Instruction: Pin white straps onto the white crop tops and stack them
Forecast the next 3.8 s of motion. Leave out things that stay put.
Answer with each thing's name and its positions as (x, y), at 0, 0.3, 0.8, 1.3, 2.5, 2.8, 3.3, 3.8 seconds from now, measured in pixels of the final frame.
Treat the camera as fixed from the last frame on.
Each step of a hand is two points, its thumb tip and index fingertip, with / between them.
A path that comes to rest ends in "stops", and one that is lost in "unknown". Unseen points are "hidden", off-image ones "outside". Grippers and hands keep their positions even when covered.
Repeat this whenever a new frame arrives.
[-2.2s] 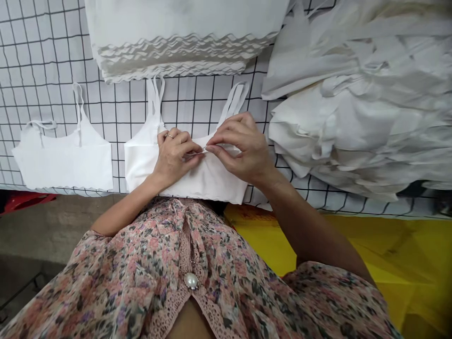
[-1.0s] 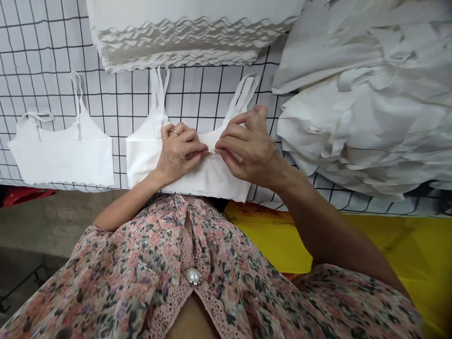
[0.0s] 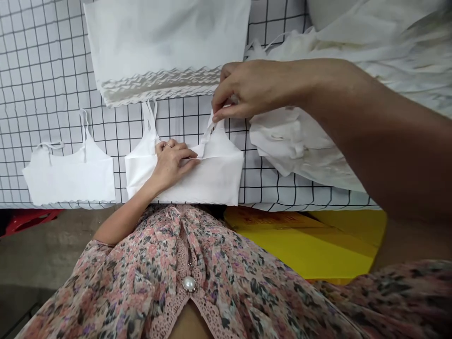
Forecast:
left hand: (197, 160)/(196, 161) (195, 158)/(194, 160) (197, 158)/(195, 161) (194, 159)/(193, 159) (177, 193)/(173, 167) stops
right hand: (210, 126)/(221, 116) (203, 110)/(217, 105) (199, 158)/(202, 164) (212, 96)/(212, 98) (234, 170)/(246, 140) (233, 144)/(234, 143) (233, 101)/(225, 106) (224, 88)/(212, 94)

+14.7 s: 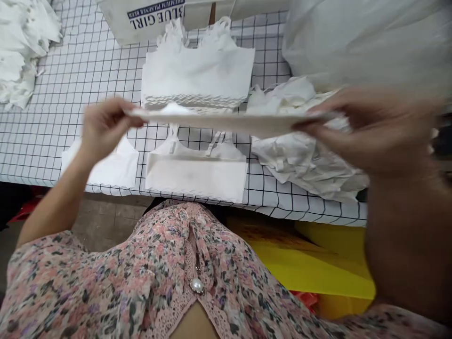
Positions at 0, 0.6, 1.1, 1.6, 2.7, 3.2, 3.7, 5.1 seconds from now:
white crop top with straps: (222, 121) (202, 168) (200, 172) (198, 173) (192, 174) (191, 171) (193, 174) (189, 166)
left hand: (142, 121)/(143, 115) (148, 180)/(157, 180) (160, 175)/(175, 166) (184, 178)/(175, 151) (176, 123)/(175, 129) (174, 130)/(173, 134) (173, 137)/(173, 139) (177, 132)/(174, 136)
right hand: (290, 122)/(302, 112) (250, 189)/(241, 188) (214, 198)/(211, 174) (234, 157)/(228, 141) (176, 125)/(175, 129) (159, 121)/(168, 129) (173, 90)/(176, 91) (176, 131)/(177, 135)

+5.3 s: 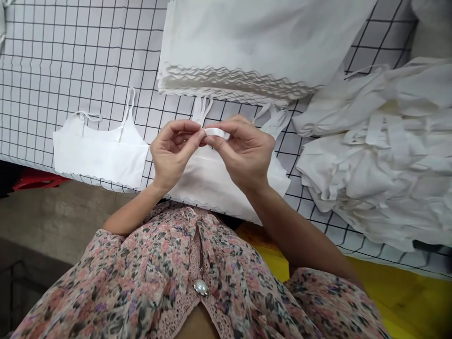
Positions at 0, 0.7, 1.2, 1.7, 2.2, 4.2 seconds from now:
left hand: (204, 129)/(196, 130) (196, 163)/(194, 156) (200, 165)/(198, 164) (200, 166)/(197, 165) (199, 164)/(194, 167) (188, 161)/(182, 151)
right hand: (204, 136)/(202, 132) (212, 153)/(211, 155) (203, 161)/(202, 162) (202, 160)/(204, 164) (197, 161)/(197, 162) (210, 80)/(208, 96)

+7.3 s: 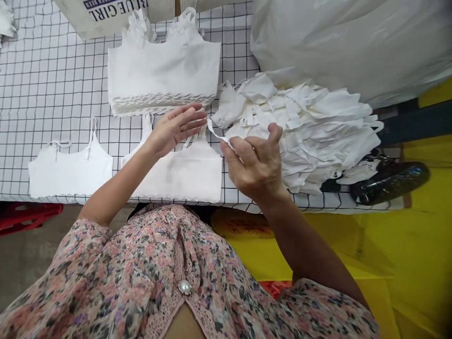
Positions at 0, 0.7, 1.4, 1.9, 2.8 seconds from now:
left hand: (197, 109)/(201, 114) (215, 144)/(220, 153) (208, 171)/(201, 175) (190, 166)/(189, 161) (193, 167)/(188, 169)
right hand: (221, 153)/(215, 149) (209, 171)/(209, 168) (206, 164)/(208, 149) (207, 158)/(208, 163) (191, 163)/(193, 167)

